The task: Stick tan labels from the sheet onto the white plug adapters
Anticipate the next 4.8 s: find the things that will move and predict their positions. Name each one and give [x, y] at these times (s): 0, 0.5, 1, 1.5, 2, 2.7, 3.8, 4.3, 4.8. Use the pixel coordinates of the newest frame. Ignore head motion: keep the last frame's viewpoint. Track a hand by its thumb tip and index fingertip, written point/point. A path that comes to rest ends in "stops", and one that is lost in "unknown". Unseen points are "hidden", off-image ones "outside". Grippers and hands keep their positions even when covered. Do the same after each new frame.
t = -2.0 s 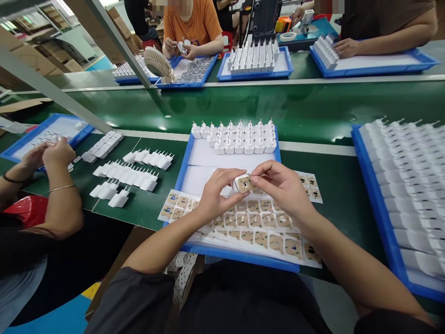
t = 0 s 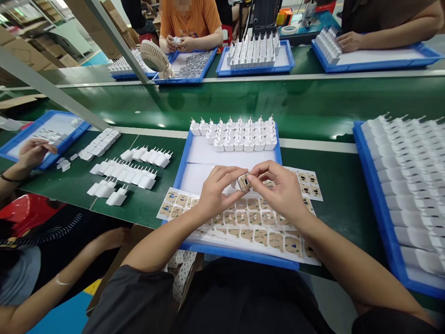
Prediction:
white plug adapter: [241, 183] [241, 183] [242, 186] [241, 187] [240, 186] [242, 189] [232, 168] [221, 164] [208, 150]
left hand: [246, 188]/[248, 172] [246, 189]/[245, 171] [246, 190]/[249, 174] [244, 188]/[248, 176] [245, 189]/[244, 173] [246, 190]/[251, 179] [237, 177]/[233, 159] [229, 169]/[223, 156] [214, 156]/[209, 139]
right hand: [251, 177]/[252, 176] [248, 178]/[247, 171] [245, 181]/[249, 177] [248, 181]/[250, 178] [248, 185]/[247, 176] [246, 184]/[250, 180] [234, 215]/[230, 216] [175, 275]/[175, 272] [179, 255]/[178, 249]

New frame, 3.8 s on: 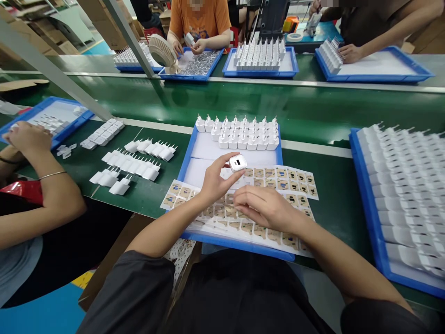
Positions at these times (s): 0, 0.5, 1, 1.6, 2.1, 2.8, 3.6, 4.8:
white plug adapter: [237, 163] [228, 158] [216, 144] [130, 190] stops
white plug adapter: [223, 142] [223, 142] [223, 142] [223, 142] [223, 142] [223, 142] [235, 162] [232, 159]
partly used sheet of tan labels: [268, 179] [268, 179] [268, 179] [268, 179] [268, 179] [261, 178] [265, 182] [257, 179]
left hand: [242, 171]/[239, 155] [234, 164]/[230, 151] [221, 151]/[217, 134] [133, 195]/[121, 188] [195, 160]/[194, 148] [220, 148]/[220, 138] [237, 164]/[230, 162] [232, 154]/[237, 162]
right hand: [239, 205]/[235, 207] [175, 264]/[175, 261] [177, 247]/[176, 241] [184, 246]/[185, 242] [233, 248]/[228, 252] [264, 198]/[256, 193] [253, 171]/[245, 166] [245, 175]/[241, 174]

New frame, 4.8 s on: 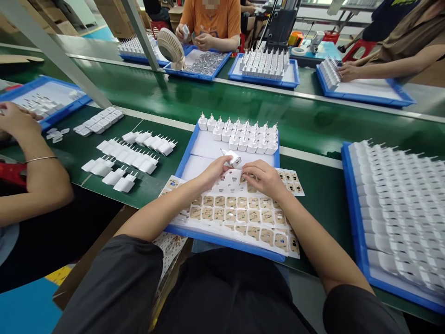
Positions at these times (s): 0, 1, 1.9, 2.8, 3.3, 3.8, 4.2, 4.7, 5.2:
white plug adapter: [232, 160] [227, 150] [252, 191] [254, 193] [254, 193] stops
tan label: hidden [260, 172] [260, 197] [259, 194] [258, 194] [259, 193] [259, 194] [258, 194] [256, 197]
left hand: [234, 154]/[237, 163] [227, 151]/[225, 151] [249, 196]/[259, 184] [251, 195]/[259, 183] [249, 195]/[259, 184] [249, 194]/[259, 184] [247, 193]/[258, 184] [247, 193]/[257, 185] [250, 196]/[259, 188]
right hand: [244, 176]/[241, 174] [266, 169]/[268, 168] [269, 194]/[271, 192] [267, 195]/[271, 191] [266, 194]/[271, 191] [266, 194]/[269, 190] [265, 193]/[268, 189] [263, 192]/[266, 186] [251, 203]/[260, 189]

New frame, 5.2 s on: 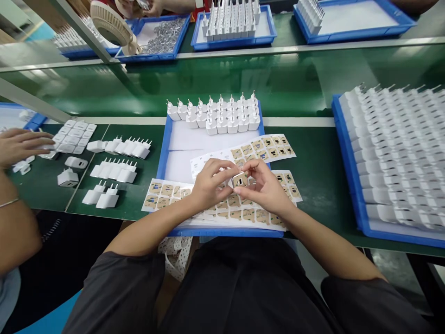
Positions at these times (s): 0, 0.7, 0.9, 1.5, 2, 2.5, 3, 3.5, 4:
white plug adapter: [238, 181] [238, 184] [238, 184] [237, 182] [238, 181] [238, 183] [238, 180] [214, 150] [149, 128]
tan label: [240, 182] [240, 188] [240, 187] [238, 183] [240, 182] [239, 184] [239, 182] [207, 259] hidden
left hand: [235, 181]/[241, 172] [235, 182]/[244, 177] [235, 182]/[243, 175] [234, 181]/[239, 173] [231, 181]/[240, 173] [233, 182]/[242, 174] [235, 182]/[240, 171] [220, 158]/[213, 142] [167, 128]/[147, 116]
right hand: [235, 191]/[242, 172] [244, 183]/[248, 178] [247, 180]/[247, 176] [247, 181]/[246, 174] [236, 191]/[244, 174] [241, 184]/[247, 176] [247, 178]/[245, 178] [208, 253]/[204, 259] [166, 248]/[164, 243]

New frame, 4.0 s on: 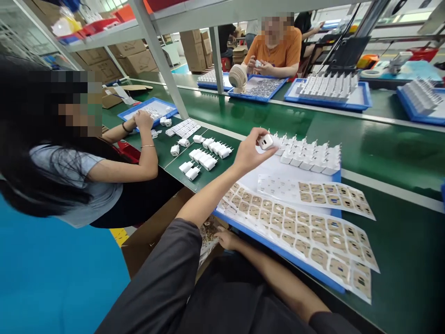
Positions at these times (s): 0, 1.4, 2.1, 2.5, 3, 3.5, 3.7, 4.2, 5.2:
white plug adapter: [266, 142] [194, 172] stops
white plug adapter: [288, 159] [288, 159] [288, 159] [288, 159] [288, 159] [288, 159] [288, 159] [290, 158] [306, 191]
tan label: hidden hidden hidden hidden [310, 201] [301, 203] [300, 204] [302, 205] [321, 213]
partly used sheet of tan labels: [311, 193] [311, 193] [300, 194] [303, 206] [306, 206] [304, 199] stops
left hand: [275, 147]/[268, 135] [256, 180]/[258, 167] [291, 192]/[294, 184] [310, 194]/[302, 197] [305, 191]/[297, 196] [284, 170]/[283, 161] [292, 166]/[293, 150] [294, 166]/[295, 152] [308, 197]/[315, 183]

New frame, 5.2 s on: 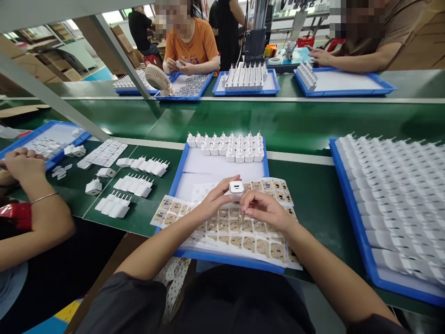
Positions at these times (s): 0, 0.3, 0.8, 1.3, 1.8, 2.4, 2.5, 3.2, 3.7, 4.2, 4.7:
white plug adapter: [236, 188] [236, 191] [238, 192] [241, 196] [240, 197] [241, 197] stops
tan label: [243, 213] [245, 202] stops
left hand: [235, 196]/[241, 178] [239, 202]/[236, 183] [239, 200]/[239, 181] [242, 205]/[243, 189] [243, 206]/[244, 189] [243, 206]/[244, 189] [243, 206]/[244, 190] [243, 205]/[245, 190] [242, 205]/[245, 191] [244, 208]/[244, 192] [242, 205]/[243, 197]
right hand: [246, 211]/[245, 211] [250, 211]/[249, 211] [250, 199]/[250, 201] [248, 192]/[250, 191] [248, 192]/[250, 191] [248, 193]/[250, 193] [247, 192]/[250, 193] [248, 192]/[250, 193] [248, 193]/[250, 193] [247, 194]/[247, 189] [237, 207]/[244, 194]

